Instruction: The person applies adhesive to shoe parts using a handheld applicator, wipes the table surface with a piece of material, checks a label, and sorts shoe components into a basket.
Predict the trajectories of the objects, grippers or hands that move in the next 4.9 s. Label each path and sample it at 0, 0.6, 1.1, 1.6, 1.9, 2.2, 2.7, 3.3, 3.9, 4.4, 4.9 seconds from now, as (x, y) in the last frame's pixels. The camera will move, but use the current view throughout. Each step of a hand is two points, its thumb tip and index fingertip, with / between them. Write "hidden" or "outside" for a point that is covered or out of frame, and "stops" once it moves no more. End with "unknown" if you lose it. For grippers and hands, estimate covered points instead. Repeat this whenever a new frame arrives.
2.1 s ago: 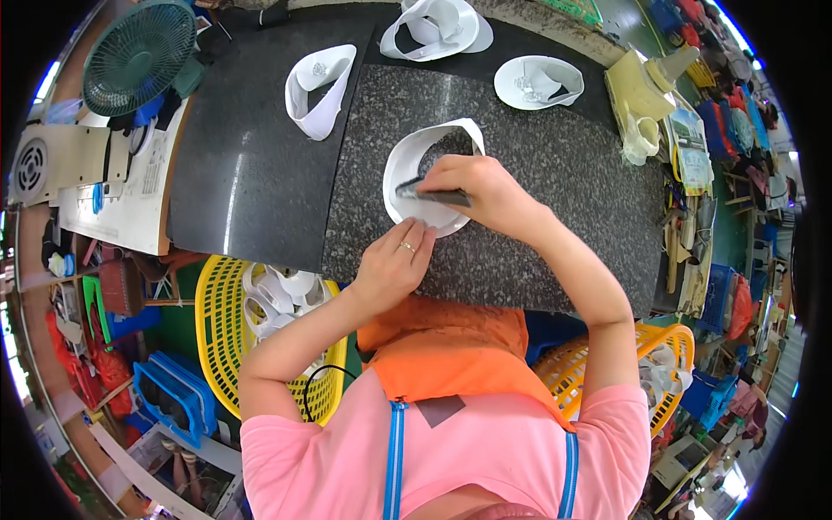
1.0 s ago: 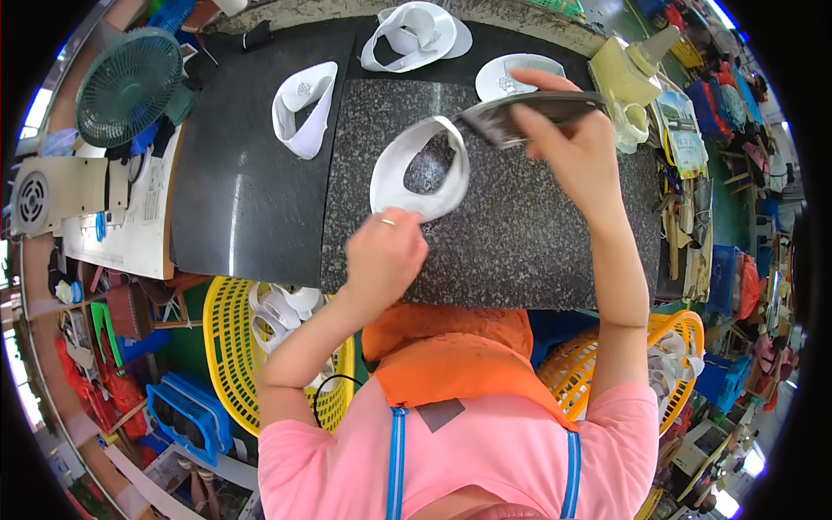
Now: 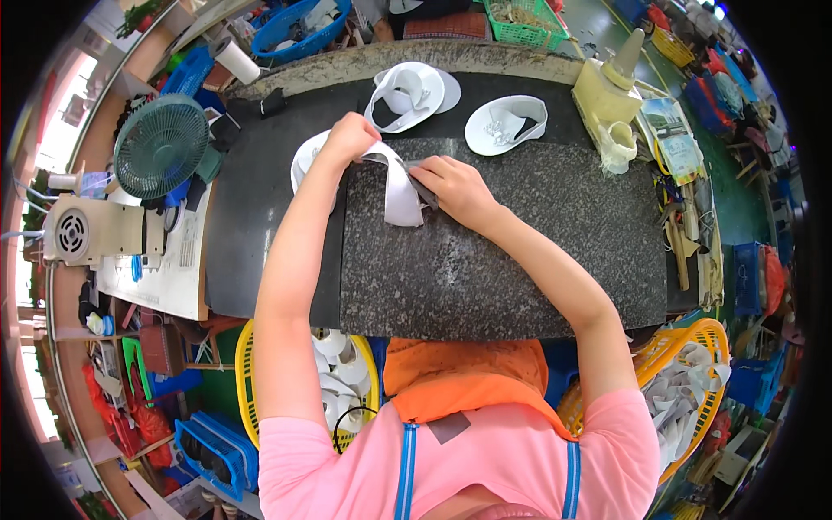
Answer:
dark flat glue brush: (421, 186) (508, 153) (416, 226) (473, 238) (506, 248) (534, 250) (542, 254) (529, 272) (538, 244) (627, 134) (639, 166)
white shoe upper: (390, 179) (361, 173) (372, 250) (283, 408) (278, 384) (282, 403) (314, 420) hidden hidden hidden hidden
white shoe upper: (307, 159) (307, 159) (307, 159) (307, 159) (307, 159) (307, 159) (307, 159) (314, 175) (368, 199) (325, 199) (410, 223)
left hand: (375, 143)/(377, 139) (335, 158)/(336, 139) (345, 269)/(342, 252) (268, 407)/(267, 401) (281, 401)/(275, 399) (288, 422)/(281, 420) (325, 419)/(324, 420) (321, 175)/(324, 164) (332, 204)/(326, 169) (295, 232)/(314, 209) (398, 278)/(406, 253)
right hand: (428, 190)/(417, 174) (502, 148)/(503, 119) (405, 239)/(396, 223) (471, 238)/(464, 222) (505, 245)/(502, 227) (535, 247)/(533, 227) (549, 258)/(551, 236) (528, 274)/(523, 256) (537, 245)/(534, 227) (627, 131)/(636, 133) (635, 160)/(632, 148)

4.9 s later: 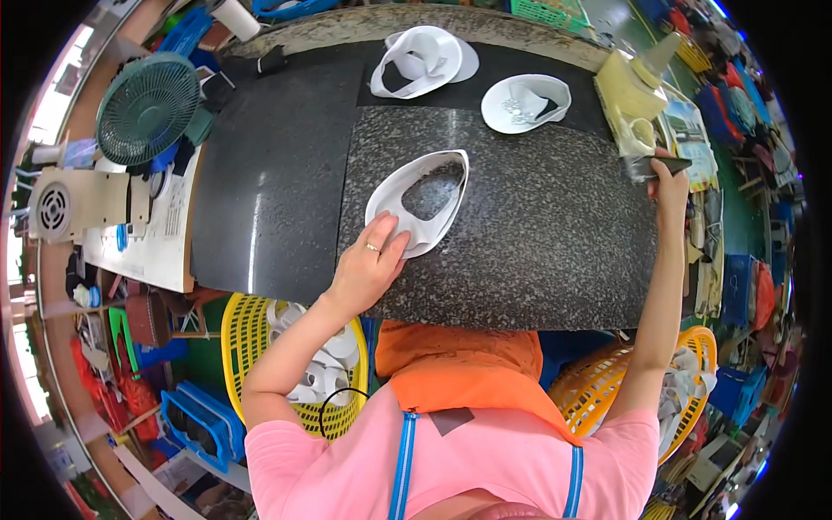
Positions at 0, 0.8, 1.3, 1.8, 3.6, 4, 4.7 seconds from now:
dark flat glue brush: (655, 166) (414, 225) (422, 245) (423, 232) (547, 125) (416, 194) (463, 220)
white shoe upper: (417, 201) (403, 217) (406, 218) (407, 216) (370, 127) (381, 216) (217, 340)
left hand: (396, 256)/(408, 231) (381, 274)/(388, 254) (381, 273)/(389, 254) (382, 271)/(390, 256) (340, 123)/(337, 95) (349, 244)/(346, 224) (212, 373)/(205, 362)
right hand: (652, 160)/(649, 146) (428, 232)/(399, 225) (436, 246)/(417, 239) (435, 230)/(418, 219) (534, 120)/(548, 90) (411, 201)/(405, 180) (462, 221)/(453, 199)

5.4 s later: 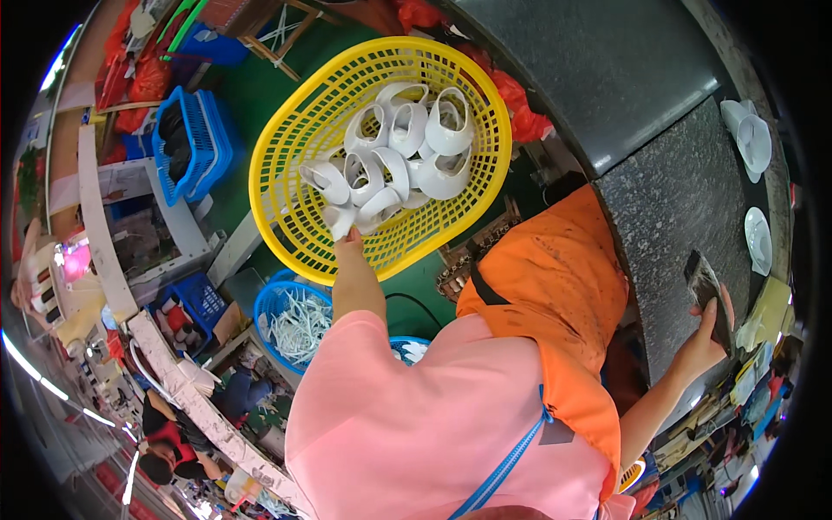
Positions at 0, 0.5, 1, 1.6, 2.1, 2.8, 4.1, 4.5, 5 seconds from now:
dark flat glue brush: (710, 299) (712, 315) (698, 329) (699, 342) (747, 345) (748, 346) (669, 238) (659, 193) (688, 228)
white shoe upper: (341, 220) (317, 207) (321, 190) hidden hidden hidden hidden hidden hidden
white shoe upper: (749, 138) (749, 138) (749, 138) (750, 138) (749, 115) (681, 176) (662, 184) (661, 184) (663, 192)
left hand: (331, 229)/(333, 221) (319, 210)/(321, 203) (322, 190)/(318, 190) (742, 168)/(746, 134) unknown
right hand: (713, 302)/(720, 286) (715, 321)/(723, 306) (699, 330)/(708, 319) (699, 339)/(707, 331) (749, 346)/(746, 350) (743, 352)/(752, 347) (674, 251)/(673, 229) (660, 207)/(659, 192) (685, 242)/(682, 227)

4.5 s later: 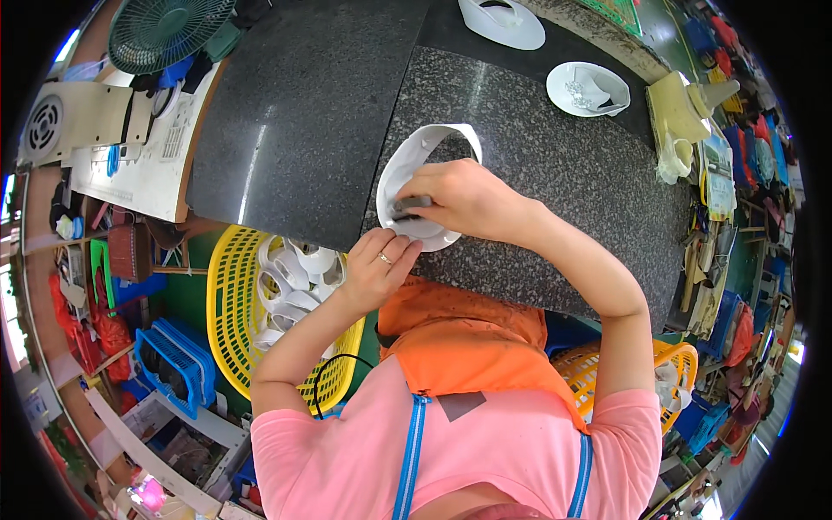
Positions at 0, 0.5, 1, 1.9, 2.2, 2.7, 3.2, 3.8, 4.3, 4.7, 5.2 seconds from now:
dark flat glue brush: (413, 205) (462, 200) (434, 206) (508, 149) (636, 159) (491, 143) (688, 163) (592, 177) (497, 149) (586, 168) (498, 112)
white shoe upper: (424, 185) (433, 187) (429, 184) (467, 184) (468, 163) (477, 110) (456, 120) (464, 140) (466, 144) (461, 98) (434, 148)
left hand: (408, 260)/(417, 244) (402, 247)/(414, 233) (408, 252)/(422, 240) (446, 260)/(454, 248) (403, 211)/(414, 201) (447, 90)/(449, 65) (444, 60)/(452, 42) (478, 84)/(479, 79) (476, 91)/(480, 86) (426, 73)/(426, 36) (399, 181)/(394, 158)
right hand: (423, 214)/(415, 203) (467, 216)/(457, 205) (450, 204)/(437, 193) (505, 163)/(515, 144) (626, 159)/(628, 137) (501, 152)/(495, 137) (688, 161)/(688, 159) (600, 177)/(591, 161) (506, 160)/(499, 144) (584, 168)/(573, 146) (492, 132)/(487, 109)

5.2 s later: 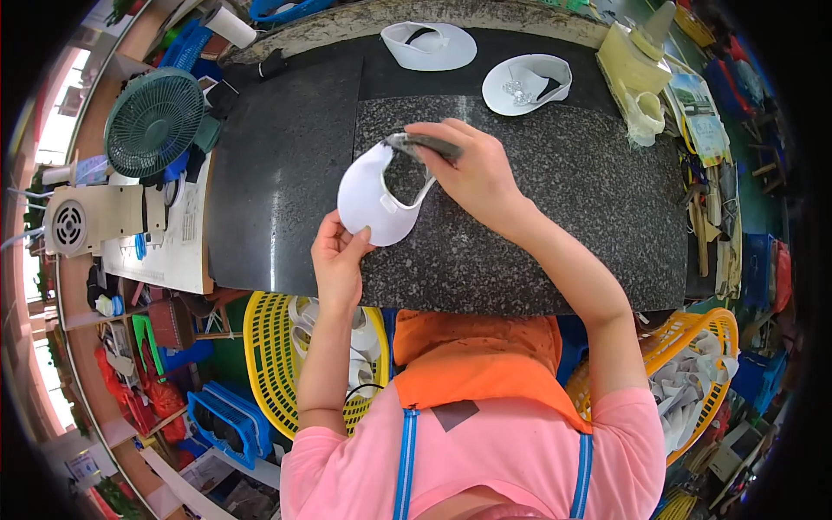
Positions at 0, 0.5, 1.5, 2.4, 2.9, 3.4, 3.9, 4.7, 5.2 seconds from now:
dark flat glue brush: (424, 146) (528, 196) (573, 232) (656, 107) (656, 110) (652, 110) (668, 135) (412, 178) (446, 153)
white shoe upper: (383, 195) (244, 355) (335, 320) hidden hidden hidden hidden hidden hidden
white shoe upper: (526, 84) (526, 84) (526, 84) (526, 77) (465, 36) (418, 128) (411, 147) stops
left hand: (366, 230)/(358, 211) (233, 376)/(225, 362) (333, 336)/(333, 337) (497, 97)/(523, 81) (446, 60)/(444, 48) (420, 164)/(432, 147) (398, 200)/(408, 179) (399, 210)/(400, 195) (400, 204)/(402, 190)
right hand: (424, 166)/(413, 147) (525, 194)/(517, 175) (561, 228)/(560, 209) (651, 108)/(658, 112) (654, 110)/(657, 103) (656, 118)/(658, 106) (663, 132)/(669, 114) (424, 168)/(407, 166) (450, 150)/(438, 146)

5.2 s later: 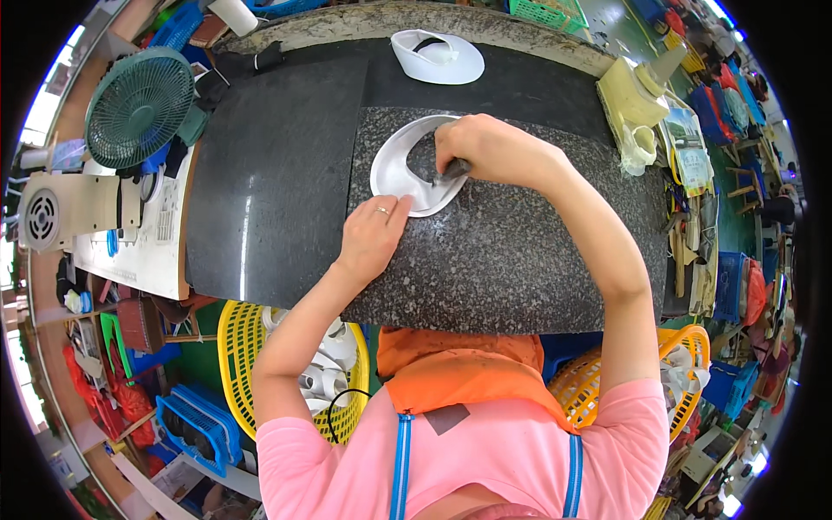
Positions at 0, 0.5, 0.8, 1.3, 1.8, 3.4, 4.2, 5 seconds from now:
dark flat glue brush: (454, 170) (522, 189) (450, 194) (482, 200) (478, 202) (531, 174) (437, 166) (412, 242)
white shoe upper: (419, 165) (431, 188) (427, 187) (429, 161) (417, 178) (401, 196) (358, 215) (358, 213)
left hand: (400, 218)/(403, 204) (390, 228)/(393, 220) (382, 223)/(384, 214) (374, 168)/(378, 155) (390, 127)/(400, 115) (425, 256)/(436, 229) (339, 261)/(333, 237) (337, 256)/(332, 231)
right hand: (459, 169)/(447, 163) (515, 198)/(511, 189) (456, 199)/(450, 186) (484, 201)/(480, 193) (485, 206)/(477, 189) (533, 169)/(530, 153) (439, 161)/(435, 142) (423, 246)/(401, 233)

